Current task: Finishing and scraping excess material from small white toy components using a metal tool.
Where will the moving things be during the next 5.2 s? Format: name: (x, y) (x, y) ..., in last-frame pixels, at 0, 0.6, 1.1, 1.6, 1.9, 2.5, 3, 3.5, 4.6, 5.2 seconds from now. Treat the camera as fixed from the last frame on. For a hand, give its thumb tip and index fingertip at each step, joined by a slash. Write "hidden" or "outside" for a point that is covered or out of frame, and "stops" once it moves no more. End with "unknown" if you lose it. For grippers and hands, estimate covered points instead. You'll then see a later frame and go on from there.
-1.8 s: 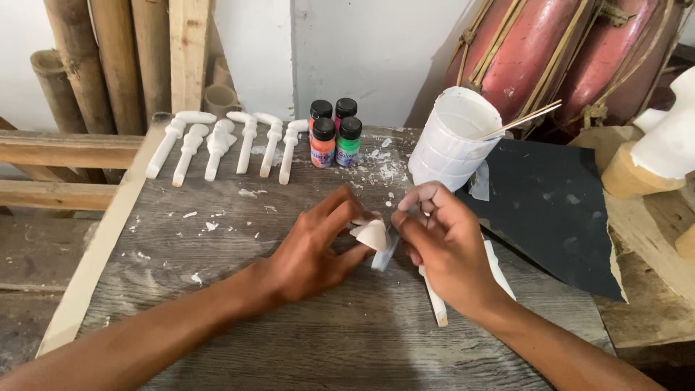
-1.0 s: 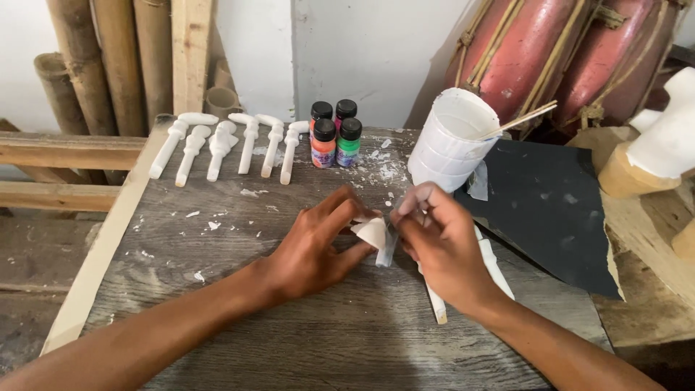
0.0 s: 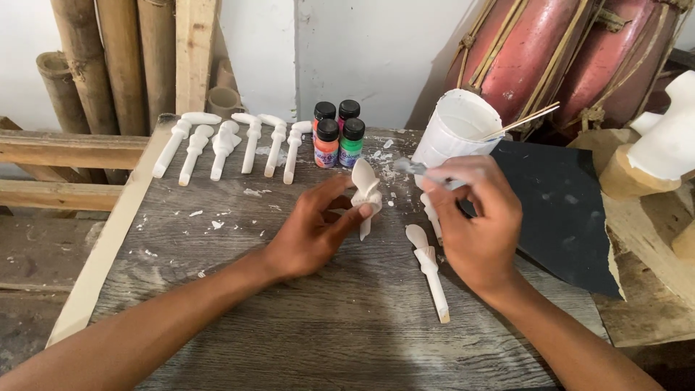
folded gray sandpaper strip: (410, 167) (386, 204) (389, 203) (395, 201) (393, 202) (391, 212) (396, 199) (394, 200) (394, 198) (400, 190)
left hand: (363, 207)/(371, 186) (373, 219)/(379, 186) (372, 222)/(381, 181) stops
right hand: (428, 177)/(429, 167) (390, 223)/(378, 230) (377, 229)/(376, 241) (382, 223)/(383, 232) (387, 226)/(379, 229) (374, 241)/(368, 242) (399, 212)/(388, 218) (401, 197)/(397, 199) (378, 225)/(373, 227) (384, 221)/(378, 219)

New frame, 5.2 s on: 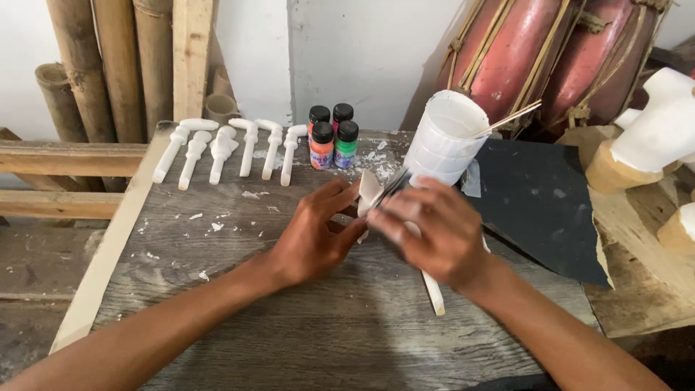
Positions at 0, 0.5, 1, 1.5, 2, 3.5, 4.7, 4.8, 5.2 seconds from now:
white carved toy hand piece: (368, 195) (366, 195) (364, 193) (368, 194) (368, 196) (366, 200) (357, 188) (357, 187) (349, 189)
folded gray sandpaper strip: (392, 187) (378, 206) (371, 213) (391, 188) (383, 203) (406, 172) (402, 212) (409, 210) (414, 210)
left hand: (369, 219)/(374, 177) (365, 218)/(376, 181) (364, 218)/(373, 178) (369, 219)/(376, 181) (366, 221)/(376, 184) (368, 219)/(374, 188) (358, 199)/(365, 180) (357, 198)/(364, 180) (338, 198)/(356, 202)
right hand: (377, 217)/(372, 216) (366, 234)/(359, 240) (354, 246)/(349, 248) (377, 216)/(371, 215) (366, 227)/(360, 231) (406, 178)/(398, 182) (398, 195)/(403, 203) (402, 189)/(407, 197) (404, 190)/(404, 197)

